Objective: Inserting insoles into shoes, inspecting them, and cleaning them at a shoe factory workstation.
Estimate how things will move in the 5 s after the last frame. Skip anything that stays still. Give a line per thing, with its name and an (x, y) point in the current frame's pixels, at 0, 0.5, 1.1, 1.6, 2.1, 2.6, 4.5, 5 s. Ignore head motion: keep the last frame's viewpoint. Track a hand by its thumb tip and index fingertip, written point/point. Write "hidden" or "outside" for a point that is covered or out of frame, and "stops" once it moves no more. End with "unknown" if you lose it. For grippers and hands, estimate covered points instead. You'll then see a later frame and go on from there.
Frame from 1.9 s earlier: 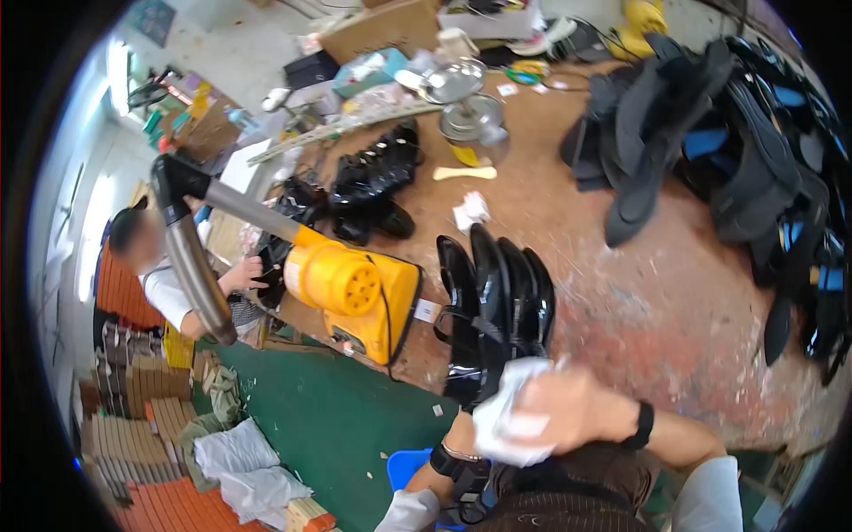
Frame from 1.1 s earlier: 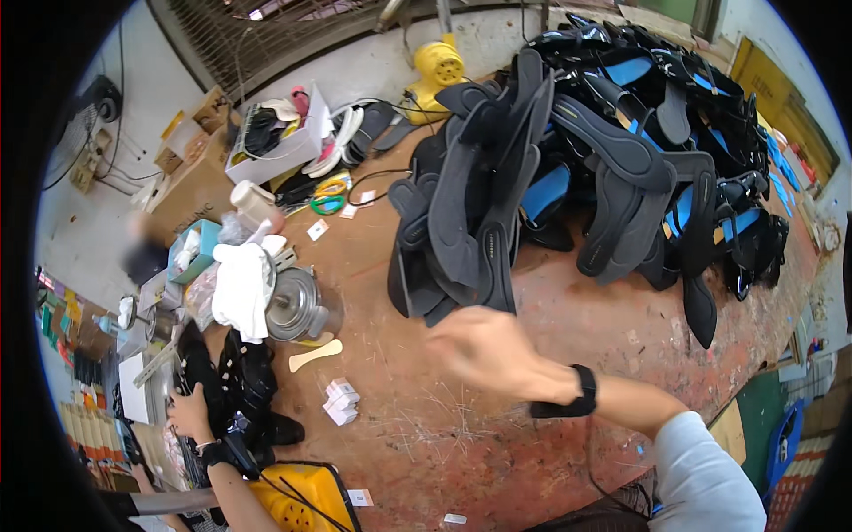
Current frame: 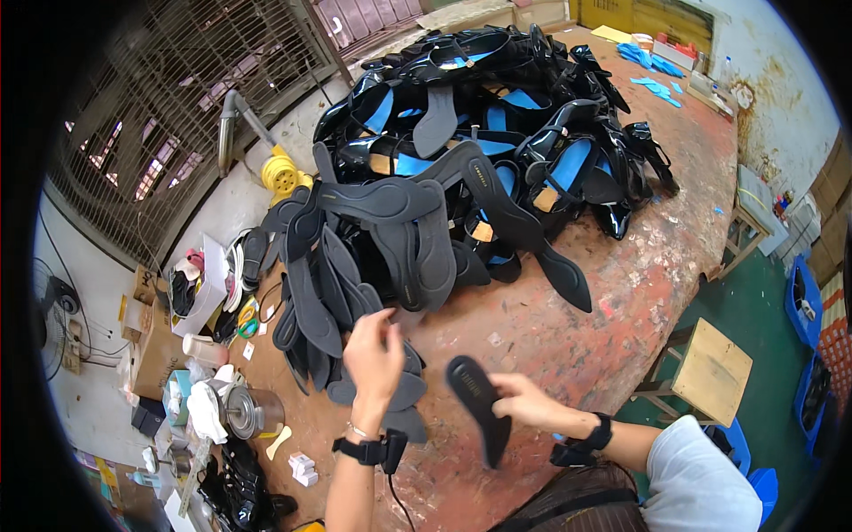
dark gray insole: (479, 406) (598, 371) (599, 371) (554, 429) (502, 478) (492, 485) (492, 467) (437, 496)
black patent strap shoe: hidden (502, 237) (470, 498) (471, 479) (474, 489) (468, 492) (463, 468) (468, 455)
left hand: (396, 330)/(391, 315) (496, 284)/(487, 266) (482, 473)/(462, 476) (461, 512)/(451, 510) (499, 519)/(410, 528) (496, 526)/(405, 523) (539, 492)/(521, 482) (534, 492)/(513, 479)
right hand: (493, 410)/(473, 397) (595, 344)/(577, 353) (601, 334)/(576, 352) (552, 445)/(529, 436) (485, 514)/(470, 509) (489, 514)/(467, 511) (492, 464)/(475, 440) (476, 449)/(478, 441)

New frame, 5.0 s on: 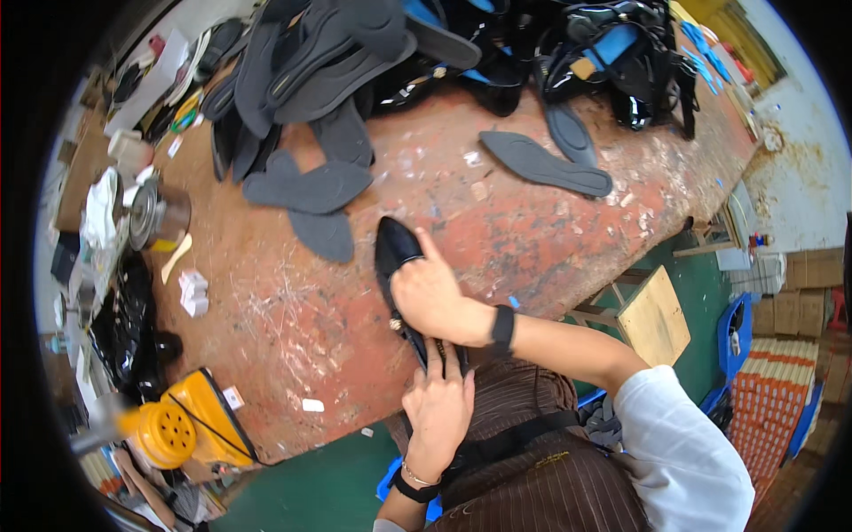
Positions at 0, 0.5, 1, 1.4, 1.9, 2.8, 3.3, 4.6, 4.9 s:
dark gray insole: (344, 349) (272, 370) (257, 390) stops
black patent strap shoe: (410, 286) (271, 357) (241, 381) stops
dark gray insole: (546, 164) (537, 164) (631, 166) (637, 226) (592, 227) (591, 218) (410, 324) (374, 320) (399, 344)
black patent strap shoe: hidden hidden outside outside outside (398, 318) (380, 344) (368, 349) (381, 314)
bunch of dark gray insoles: (313, 73) (313, 73) (313, 73) (319, 53) (230, 152) (248, 177) stops
left hand: (468, 373)/(446, 348) (322, 427)/(300, 403) (487, 90)/(446, 59) (480, 40)/(468, 9) (307, 145)/(294, 141) (401, 409)/(390, 400) (399, 395)/(300, 384) (387, 388)/(357, 377) (456, 386)/(445, 372)
right hand: (406, 298)/(410, 289) (556, 182)/(560, 157) (650, 196)/(641, 158) (659, 212)/(646, 216) (607, 211)/(596, 214) (614, 208)/(572, 205) (412, 366)/(396, 364) (394, 332)/(377, 327) (411, 354)/(385, 331)

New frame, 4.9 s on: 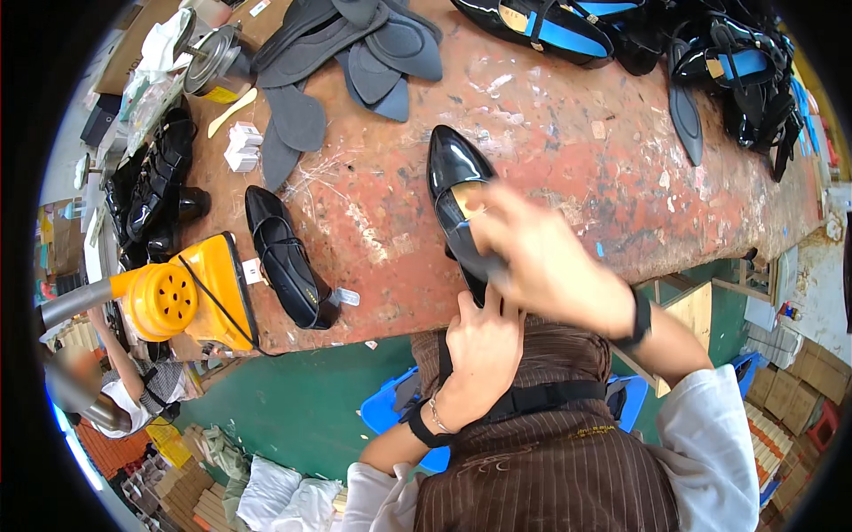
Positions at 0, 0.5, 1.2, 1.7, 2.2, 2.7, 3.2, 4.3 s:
dark gray insole: (474, 253) (469, 227) (466, 240) (448, 255) (317, 253) hidden hidden hidden
black patent strap shoe: (466, 213) (468, 208) (470, 207) (447, 216) (320, 247) (328, 220) stops
bunch of dark gray insoles: (346, 47) (346, 47) (346, 47) (346, 47) (347, 11) (373, 16) (379, 30) (377, 33)
dark gray insole: hidden hidden hidden hidden hidden (501, 51) (680, 136) (737, 116)
black patent strap shoe: hidden hidden hidden (538, 20) (538, 20) (538, 20) (538, 20) outside
left hand: (513, 318)/(507, 299) (518, 311)/(509, 279) (519, 309)/(509, 290) (495, 321)/(485, 292) (368, 332)/(351, 305) (418, 32)/(366, 54) (467, 41)/(465, 13) (578, 57)/(581, 32)
right hand: (492, 265)/(474, 230) (489, 237)/(466, 200) (485, 232)/(470, 186) (490, 235)/(466, 224) outside (488, 91)/(465, 79) (691, 164)/(668, 106) (730, 146)/(746, 132)

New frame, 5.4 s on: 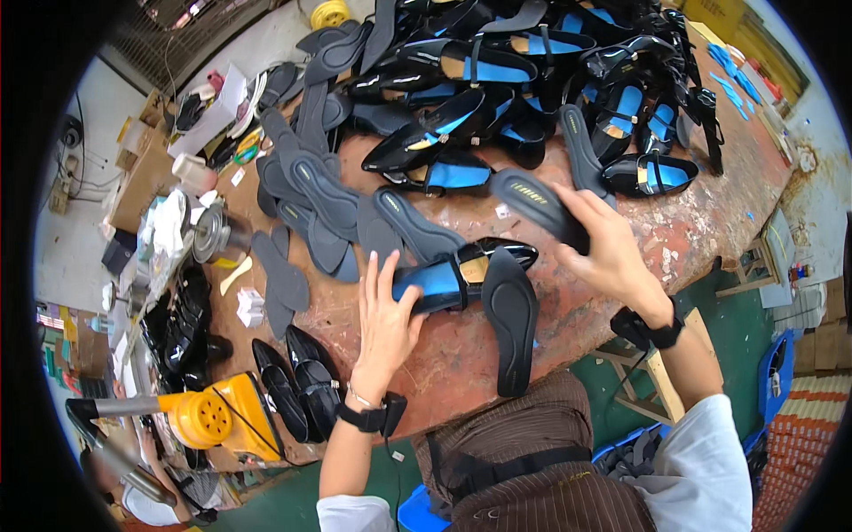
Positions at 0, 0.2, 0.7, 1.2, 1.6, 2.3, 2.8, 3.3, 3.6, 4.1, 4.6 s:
dark gray insole: (546, 209) (497, 377) (563, 221) (445, 365) (439, 378) (440, 376) (472, 359) (456, 346) (455, 344) (460, 358) (294, 384)
black patent strap shoe: (459, 275) (450, 255) (439, 376) (420, 385) (426, 384) (427, 385) (450, 343) (453, 336) (452, 337) (448, 332) (281, 369)
dark gray insole: (511, 322) (511, 322) (511, 322) (511, 322) (511, 322) (511, 322) (511, 322) (511, 322) (511, 322) (511, 322) (553, 322)
left hand: (416, 312)/(415, 299) (420, 289)/(411, 283) (413, 424)/(408, 416) (439, 429)/(351, 402) (443, 433)/(353, 404) (400, 412)/(389, 403) (493, 419)/(482, 393) (492, 419)/(482, 391) (492, 418)/(482, 393) (493, 414)/(482, 389) (347, 434)/(332, 426)
right hand: (560, 255)/(553, 195) (524, 381)/(497, 340) (578, 267)/(564, 217) (448, 397)/(431, 389) (440, 406)/(424, 396) (440, 410)/(419, 402) (467, 367)/(459, 348) (460, 352)/(446, 326) (460, 359)/(444, 320) (446, 335)/(452, 333) (552, 348)/(530, 321)

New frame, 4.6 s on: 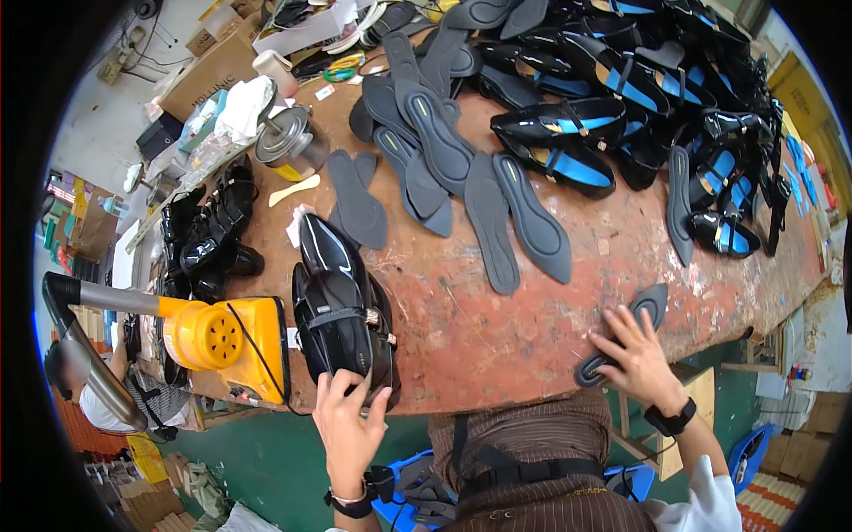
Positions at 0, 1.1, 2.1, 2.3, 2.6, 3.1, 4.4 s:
bunch of dark gray insoles: (426, 146) (426, 146) (429, 167) (433, 157) (428, 158) (433, 160) (443, 168)
dark gray insole: (341, 326) (362, 342) stops
black patent strap shoe: (337, 306) (357, 320) stops
dark gray insole: hidden hidden hidden hidden hidden (534, 169) (606, 370)
left hand: (391, 398)/(375, 385) outside (454, 179)/(419, 159) (473, 194)/(418, 157) (440, 186)/(421, 159) (455, 190)/(442, 148) (632, 138)/(607, 112)
right hand: (609, 360)/(600, 329) (522, 248)/(517, 235) (485, 173)/(487, 164) (501, 207)/(512, 193) (515, 199)/(524, 194) (523, 194)/(524, 179) (609, 372)/(596, 346)

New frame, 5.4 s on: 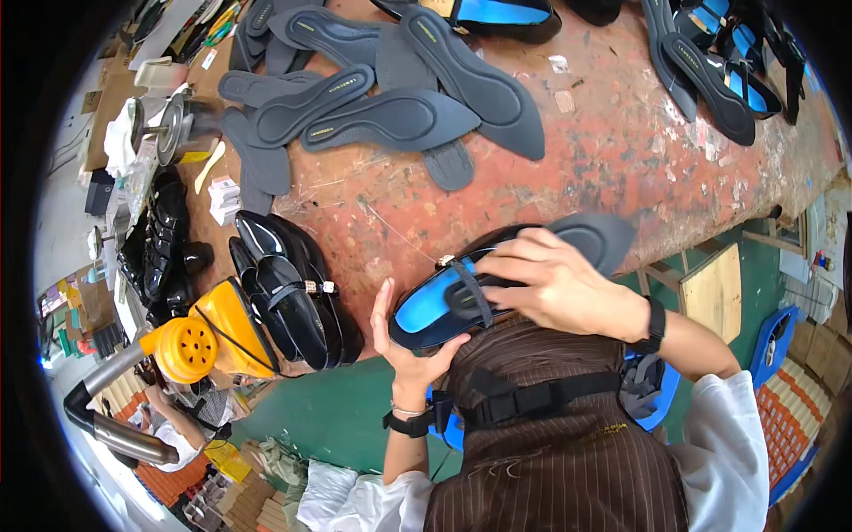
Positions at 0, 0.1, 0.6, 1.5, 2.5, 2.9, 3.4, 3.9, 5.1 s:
dark gray insole: (539, 263) (502, 278) (492, 283) (513, 218) (532, 216) (525, 221) (360, 271) (212, 324) hidden
black patent strap shoe: (459, 290) (466, 290) (471, 288) (506, 245) (510, 208) (509, 214) (513, 201) (190, 303) (227, 289)
dark gray insole: (390, 120) (390, 120) (390, 120) (390, 120) (390, 120) (390, 120) (390, 120) (372, 119) (711, 139)
left hand: (469, 335)/(374, 304) (475, 339)/(359, 320) (478, 345)/(358, 324) (530, 325)/(510, 277) (536, 326)/(533, 294) (547, 321)/(532, 292) (548, 310)/(531, 269) (267, 348)/(255, 354) (388, 36)/(344, 21)
right hand: (520, 305)/(498, 292) (482, 322)/(468, 313) (466, 324)/(445, 309) (524, 156)/(536, 126) (541, 256)/(521, 192) (519, 230)/(511, 187) (520, 202)/(525, 199) (395, 139)/(377, 110) (753, 118)/(721, 69)

